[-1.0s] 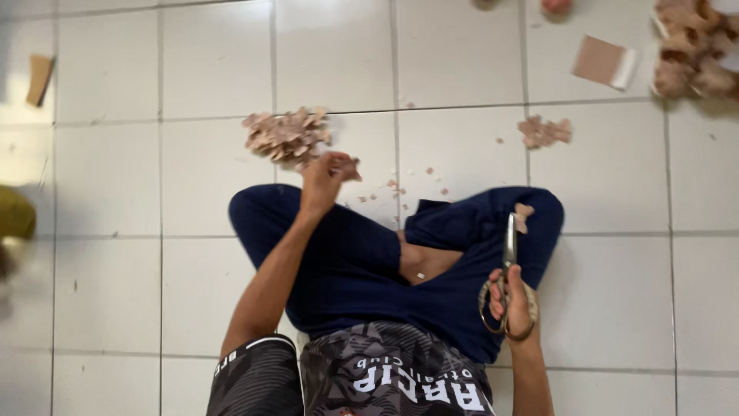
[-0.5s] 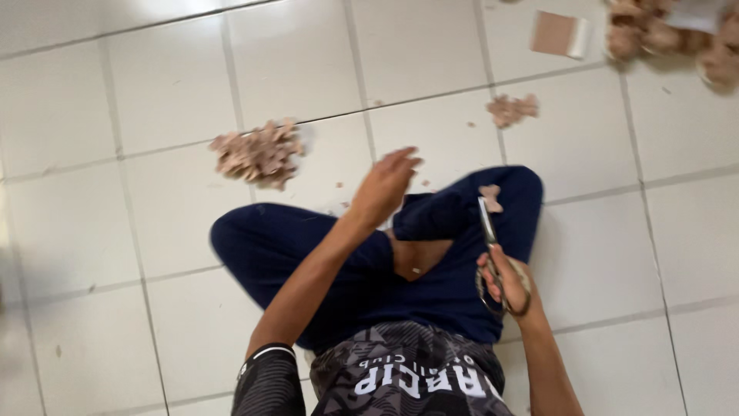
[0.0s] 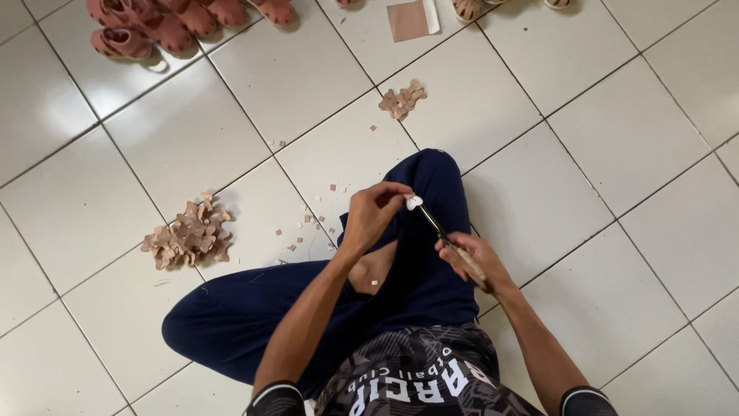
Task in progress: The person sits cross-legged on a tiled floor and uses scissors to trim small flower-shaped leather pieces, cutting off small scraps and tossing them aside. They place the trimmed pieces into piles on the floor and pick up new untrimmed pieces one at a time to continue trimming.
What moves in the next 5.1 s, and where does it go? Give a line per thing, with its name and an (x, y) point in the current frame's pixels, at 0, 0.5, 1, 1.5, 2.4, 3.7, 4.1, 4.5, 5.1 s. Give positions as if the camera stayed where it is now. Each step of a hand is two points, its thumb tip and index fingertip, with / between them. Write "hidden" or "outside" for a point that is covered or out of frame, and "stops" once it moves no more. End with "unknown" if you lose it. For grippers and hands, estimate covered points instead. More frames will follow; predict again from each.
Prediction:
large metal scissors: (445, 239) (431, 234) (451, 189) (459, 193) (454, 188) (450, 233) (424, 224) (391, 226) (348, 255)
flower-shaped leather piece: (413, 202) (379, 186) (410, 199) (418, 198) (415, 206) (409, 186) (290, 236) (145, 246) hidden
left hand: (400, 198)/(407, 192) (368, 182)/(368, 174) (401, 206)/(409, 208) (414, 213)/(413, 203) (411, 215)/(411, 215) (405, 187)/(407, 189) (297, 227)/(287, 223) (160, 242)/(134, 242) (301, 221)/(308, 215)
right hand: (438, 251)/(437, 251) (433, 253)/(429, 249) (416, 208)/(429, 193) (425, 205)/(437, 197) (426, 208)/(433, 202) (441, 245)/(441, 251) (422, 224)/(414, 240) (385, 224)/(387, 240) (352, 238)/(347, 273)

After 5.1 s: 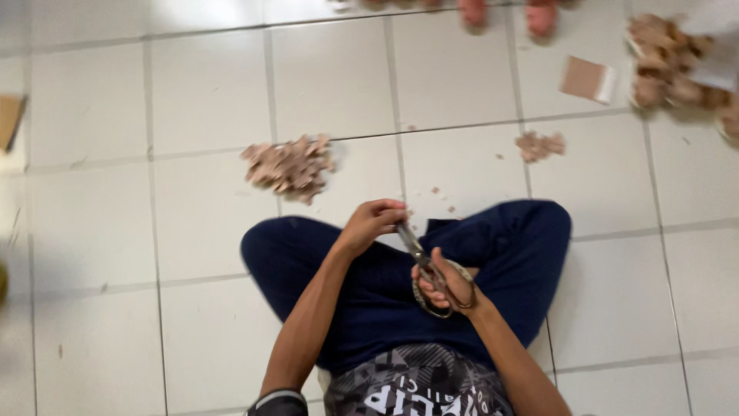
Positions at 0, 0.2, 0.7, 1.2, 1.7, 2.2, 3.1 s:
large metal scissors: (425, 263) (438, 267) (549, 257) (540, 253) (533, 251) (538, 277) (540, 285)
flower-shaped leather piece: hidden hidden hidden hidden (549, 179) (541, 223) (544, 225)
bow-like leather flower piece: hidden hidden hidden hidden (571, 180) (575, 218) (575, 218)
left hand: (401, 211)/(406, 208) (392, 208)/(389, 206) (477, 186)/(477, 171) (529, 154)/(520, 149) (542, 178)/(538, 171) (543, 216)/(539, 209) (542, 217)/(540, 213)
right hand: (439, 251)/(415, 278) (453, 258)/(427, 281) (564, 262)/(527, 256) (545, 256)/(515, 254) (535, 258)/(509, 255) (532, 286)/(514, 282) (531, 294)/(519, 287)

